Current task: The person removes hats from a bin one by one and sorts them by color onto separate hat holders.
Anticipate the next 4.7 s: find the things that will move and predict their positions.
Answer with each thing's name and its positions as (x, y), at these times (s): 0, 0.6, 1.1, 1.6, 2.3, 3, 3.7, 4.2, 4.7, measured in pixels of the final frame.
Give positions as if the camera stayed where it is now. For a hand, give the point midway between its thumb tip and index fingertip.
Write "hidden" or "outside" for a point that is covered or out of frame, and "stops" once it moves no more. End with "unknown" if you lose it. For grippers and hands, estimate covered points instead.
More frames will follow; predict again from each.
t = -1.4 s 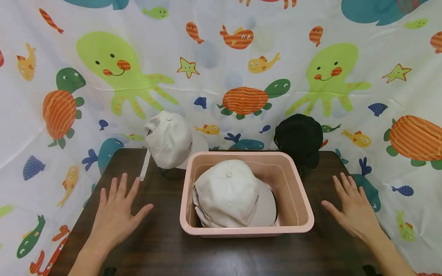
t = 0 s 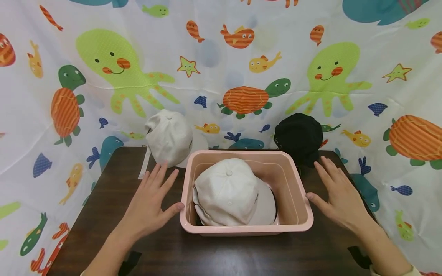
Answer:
left hand: (176, 187) (186, 189) stops
right hand: (307, 179) (295, 177) (282, 176) (270, 175) (255, 178) (244, 182) (240, 185) stops

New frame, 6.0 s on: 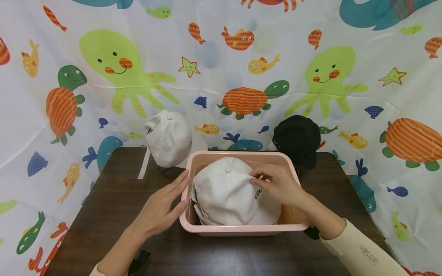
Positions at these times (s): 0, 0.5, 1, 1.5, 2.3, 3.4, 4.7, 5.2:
white baseball cap with black lettering: (232, 191) (236, 189) (241, 184) (245, 180) (243, 164) (230, 140) (204, 115) (185, 103)
right hand: (247, 182) (252, 174) (259, 168) (266, 164) (265, 147) (250, 120) (224, 97) (206, 85)

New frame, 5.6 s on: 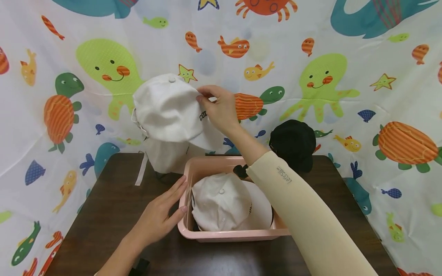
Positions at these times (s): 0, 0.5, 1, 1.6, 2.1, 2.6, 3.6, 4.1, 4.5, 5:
white baseball cap with black lettering: (173, 110) (169, 116) (167, 125) (170, 131) (170, 133) (169, 133) (167, 141) stops
right hand: (192, 93) (186, 100) (182, 110) (182, 114) (181, 116) (181, 117) (180, 131) (181, 134) (182, 125) (189, 118)

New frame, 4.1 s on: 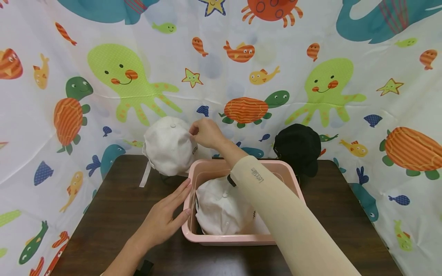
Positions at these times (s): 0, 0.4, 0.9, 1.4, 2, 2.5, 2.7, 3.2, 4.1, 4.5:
right hand: (186, 137) (188, 128) (194, 121) (210, 129) (225, 143) (233, 161) (236, 170) (234, 189) (234, 202) (233, 202)

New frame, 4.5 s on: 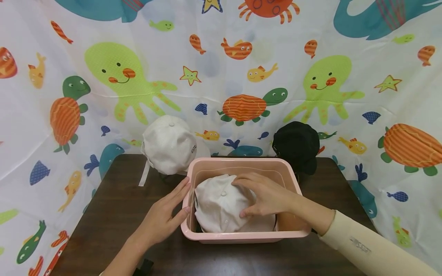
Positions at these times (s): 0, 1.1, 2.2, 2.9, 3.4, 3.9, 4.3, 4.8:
white baseball cap with small logo: (229, 204) (229, 205) (230, 204) (233, 203) (235, 201) (236, 199) (238, 198) (238, 194)
right hand: (232, 200) (232, 204) (236, 199) (239, 195) (241, 190) (244, 185) (246, 181) (248, 175)

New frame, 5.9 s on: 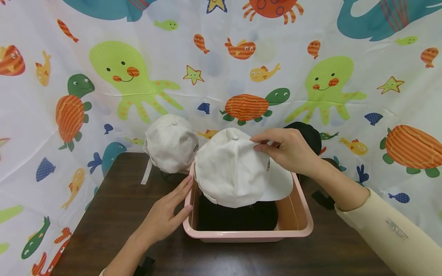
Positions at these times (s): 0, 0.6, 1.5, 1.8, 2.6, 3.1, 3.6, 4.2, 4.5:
white baseball cap with small logo: (238, 169) (231, 148) (218, 128) (209, 120) (193, 114) (183, 119) (177, 122) (174, 129) (174, 133)
right hand: (251, 146) (244, 125) (231, 102) (222, 97) (206, 93) (195, 97) (188, 101) (185, 109) (183, 114)

